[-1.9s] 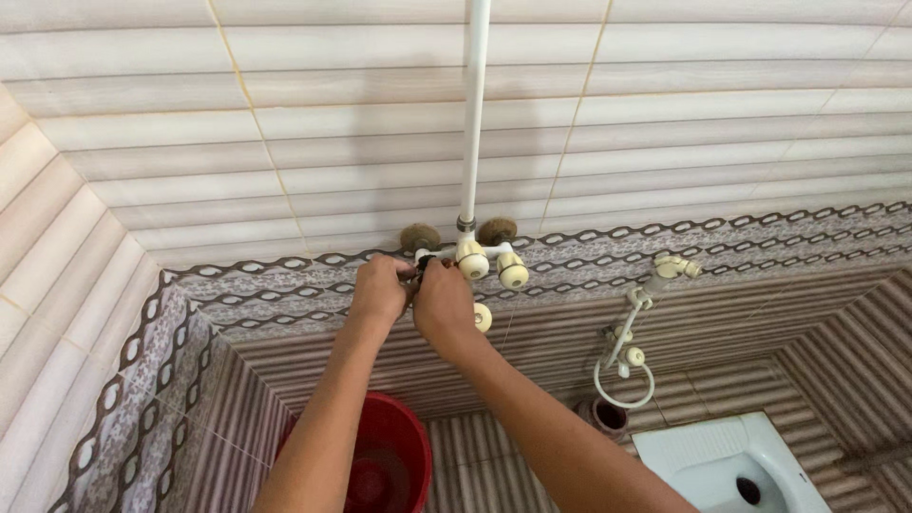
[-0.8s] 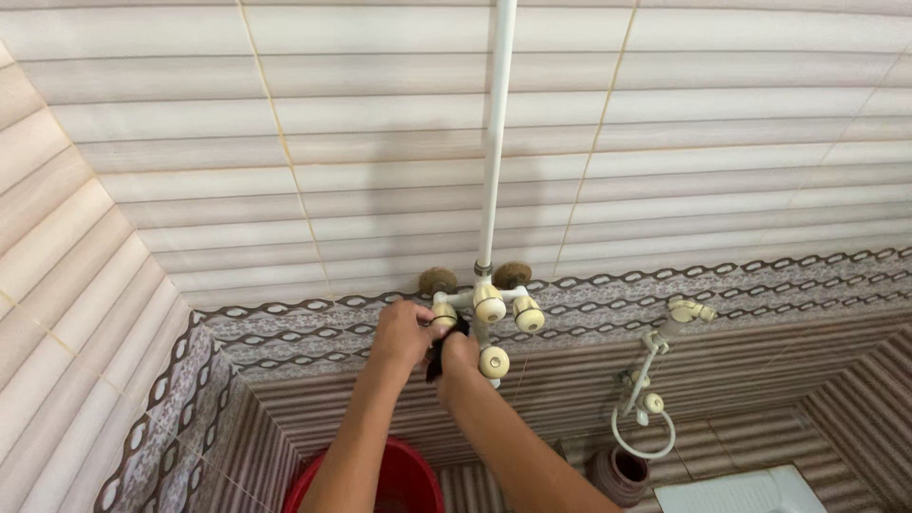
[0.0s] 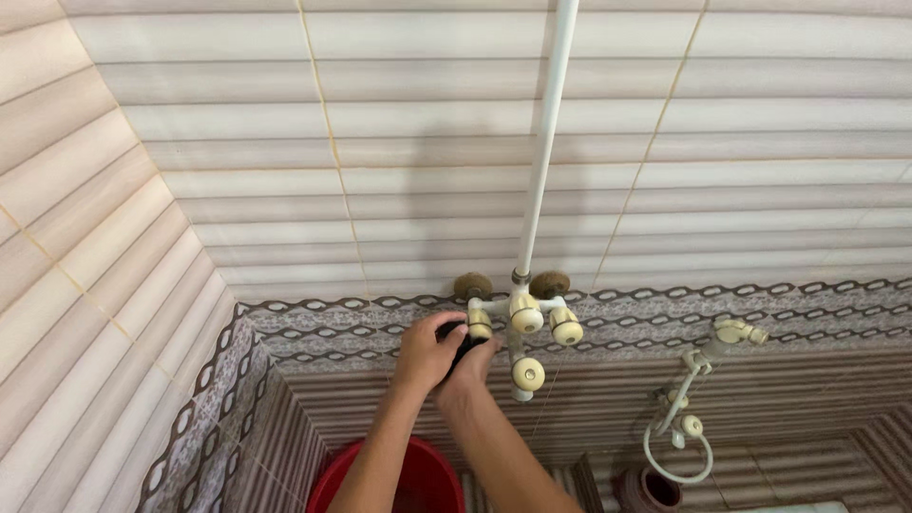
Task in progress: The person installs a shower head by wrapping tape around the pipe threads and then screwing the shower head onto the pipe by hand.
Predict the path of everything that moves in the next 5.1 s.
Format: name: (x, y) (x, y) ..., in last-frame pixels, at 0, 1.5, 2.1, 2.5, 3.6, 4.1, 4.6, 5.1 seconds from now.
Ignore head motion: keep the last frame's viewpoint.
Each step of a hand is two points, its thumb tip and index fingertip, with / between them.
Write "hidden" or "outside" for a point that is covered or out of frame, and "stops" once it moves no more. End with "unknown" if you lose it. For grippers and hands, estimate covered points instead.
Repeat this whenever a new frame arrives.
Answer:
black cloth: (457, 346) (458, 328) (462, 326) (506, 313) (553, 329) (529, 350) (502, 397) (503, 389)
left hand: (463, 328)/(462, 315) (434, 333)/(439, 326) (455, 317)/(456, 311) (488, 309)/(482, 317) (515, 353)/(508, 350) (491, 364)/(486, 348) (495, 404)/(494, 383) (498, 415)/(483, 378)
right hand: (494, 339)/(452, 325) (469, 326)/(456, 316) (474, 319)/(477, 319) (510, 317)/(499, 300) (576, 340)/(565, 319) (556, 405)/(530, 343) (530, 394)/(523, 388) (531, 391)/(520, 378)

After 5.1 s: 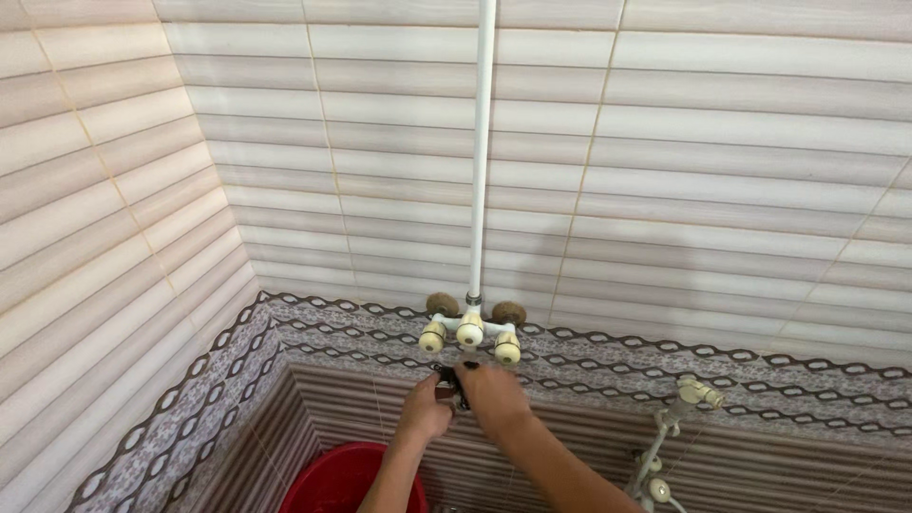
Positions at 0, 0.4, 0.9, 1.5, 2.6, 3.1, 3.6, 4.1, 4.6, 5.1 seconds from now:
black cloth: (450, 382) (450, 370) (485, 375) (482, 356) (504, 322) (470, 273) (482, 279) (491, 284) (497, 228) (487, 260)
left hand: (448, 407)/(444, 374) (441, 410)/(441, 384) (460, 416)/(445, 369) (465, 400)/(460, 364) (490, 291)/(478, 275) (455, 274)/(454, 262) (460, 284)/(468, 268) (492, 279)/(484, 277) (499, 221)/(497, 213) (491, 251)/(487, 243)
right hand: (475, 387)/(468, 375) (451, 371)/(459, 365) (491, 365)/(483, 370) (480, 339)/(462, 351) (500, 315)/(496, 307) (483, 272)/(487, 267) (500, 271)/(501, 266) (506, 283)/(510, 280) (510, 222)/(509, 215) (502, 257)/(496, 255)

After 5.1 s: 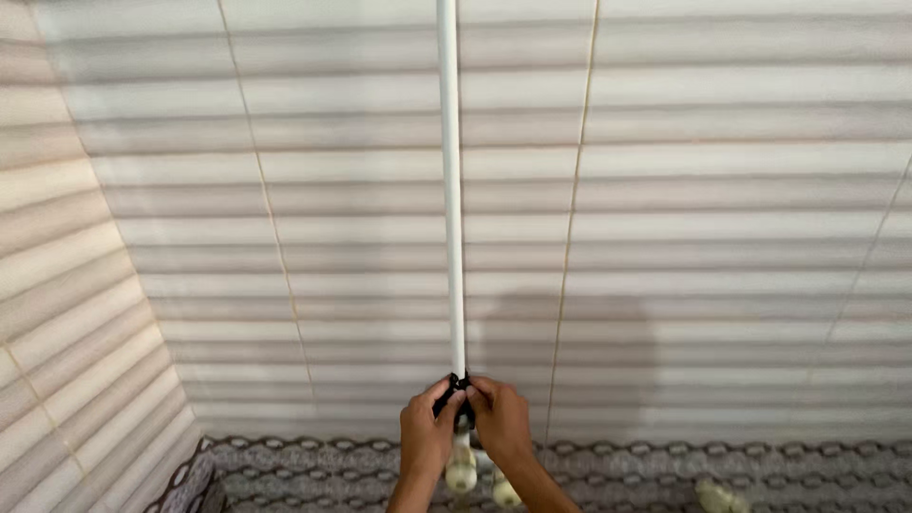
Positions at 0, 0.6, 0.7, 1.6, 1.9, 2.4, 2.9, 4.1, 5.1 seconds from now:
black cloth: (457, 396) (457, 390) (457, 380) (462, 208) (456, 109) outside outside outside hidden
left hand: (461, 391)/(456, 377) (462, 384)/(457, 371) (461, 376)/(458, 362) (471, 193)/(469, 187) (467, 95)/(465, 110) outside outside outside unknown
right hand: (473, 390)/(466, 385) (472, 386)/(465, 383) (473, 374)/(466, 373) (483, 194)/(473, 188) (483, 102)/(478, 101) outside outside outside unknown

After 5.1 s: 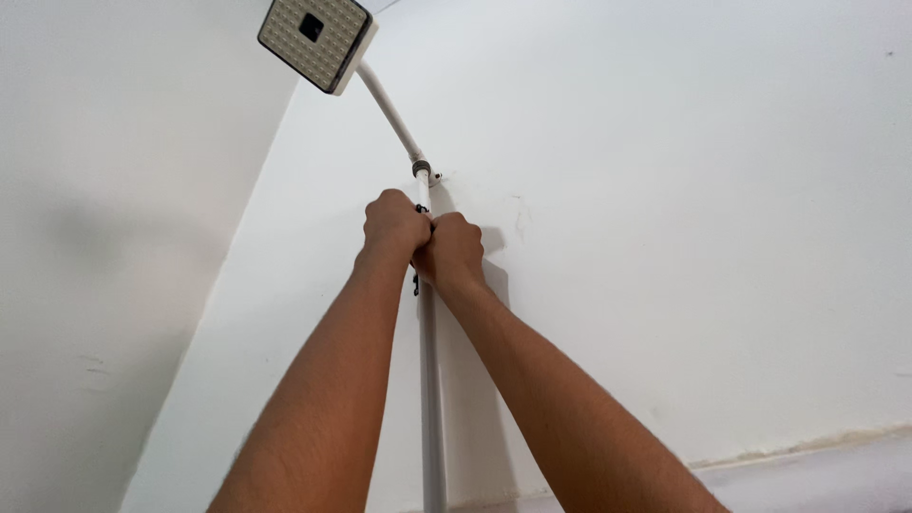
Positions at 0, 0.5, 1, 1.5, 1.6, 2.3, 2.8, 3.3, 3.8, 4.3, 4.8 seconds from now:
black cloth: (423, 228) (419, 250) (415, 243) (420, 245) (421, 247) (399, 319) (440, 295) (443, 289) (415, 211) (417, 149) (420, 125)
left hand: (432, 223)/(413, 224) (433, 202)/(426, 191) (431, 191)/(425, 182) (420, 240)/(418, 236) (418, 243)/(419, 236) (426, 262)/(424, 262) (435, 292)/(438, 285) (439, 287)/(437, 284) (416, 218)/(404, 206) (401, 143)/(389, 144) (349, 94)/(349, 80)
right hand: (411, 231)/(424, 250) (415, 219)/(424, 227) (414, 210)/(420, 214) (404, 257)/(418, 262) (403, 259)/(425, 264) (412, 278)/(420, 286) (432, 310)/(430, 323) (432, 304)/(431, 317) (410, 228)/(411, 243) (404, 154)/(408, 170) (428, 142)/(430, 142)

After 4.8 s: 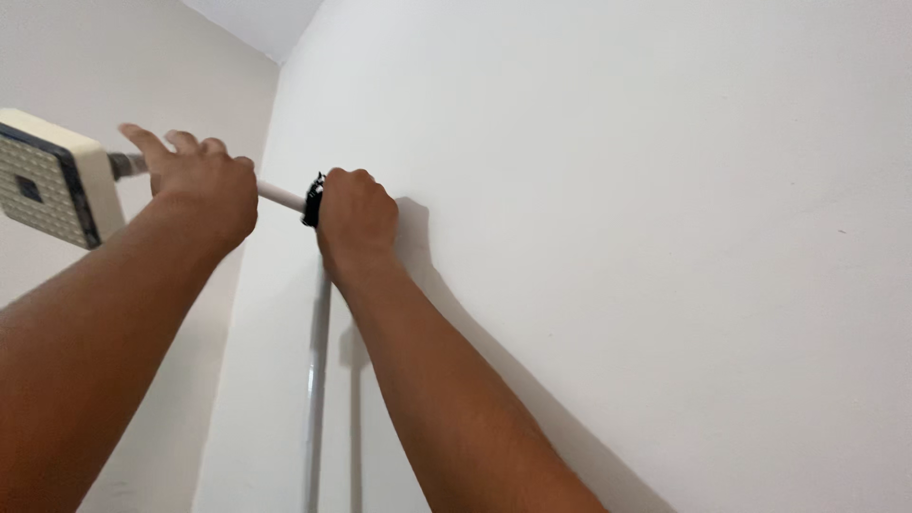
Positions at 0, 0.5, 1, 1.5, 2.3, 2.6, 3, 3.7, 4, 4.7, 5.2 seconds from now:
black cloth: (314, 201) (249, 161) (320, 191) (310, 197) (299, 190) (293, 188) (312, 162) (301, 185) (305, 193) (297, 201) (251, 194)
left hand: (221, 201)/(226, 176) (210, 211)/(248, 164) (203, 200)/(244, 168) (197, 197)/(238, 165) (181, 199)/(225, 161) (179, 193)/(226, 162) (192, 197)/(231, 166) (184, 201)/(224, 170) (187, 199)/(224, 173) (166, 186)/(194, 160) (173, 171)/(154, 194)
right hand: (333, 216)/(335, 214) (245, 169)/(254, 190) (247, 175)/(259, 178) (322, 208)/(320, 211) (308, 196)/(302, 194) (304, 198)/(301, 200) (296, 188)/(298, 187) (310, 196)/(318, 190) (315, 208)/(320, 198) (318, 206)/(311, 204) (269, 201)/(252, 203)

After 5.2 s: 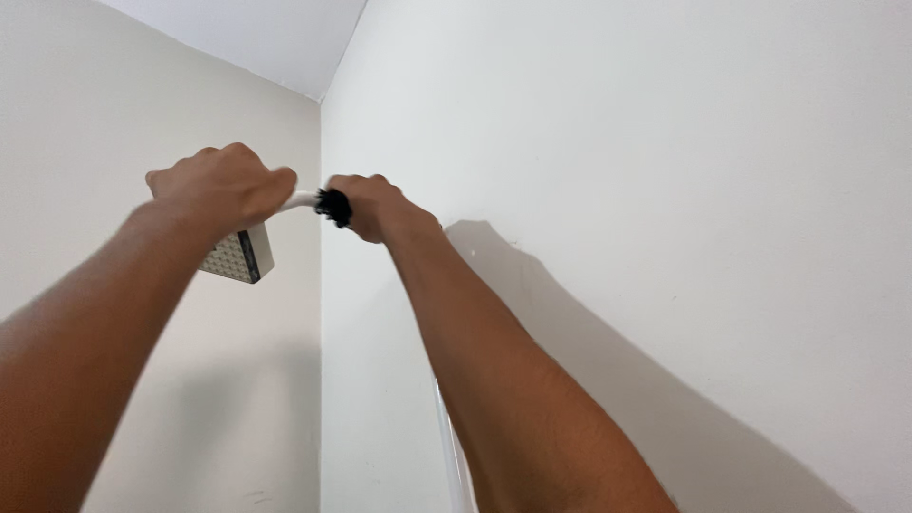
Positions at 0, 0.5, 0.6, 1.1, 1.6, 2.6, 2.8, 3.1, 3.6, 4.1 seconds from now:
black cloth: (333, 207) (295, 194) (296, 193) (362, 224) (381, 227) (242, 204) (192, 169) (216, 193) (215, 190) (280, 214)
left hand: (271, 192)/(254, 217) (259, 196)/(253, 202) (258, 200)/(255, 208) (252, 216)/(231, 200) (257, 200)/(239, 217) (216, 219)/(224, 222) (214, 218)/(224, 219) (217, 224)/(218, 228) (216, 242)/(218, 217) (210, 268)/(224, 244)
right hand: (350, 211)/(334, 215) (315, 196)/(285, 191) (306, 193)/(297, 199) (368, 228)/(368, 237) (393, 245)/(391, 222) (240, 197)/(252, 208) (204, 198)/(217, 196) (229, 214)/(247, 204) (227, 211)/(233, 205) (269, 227)/(279, 224)

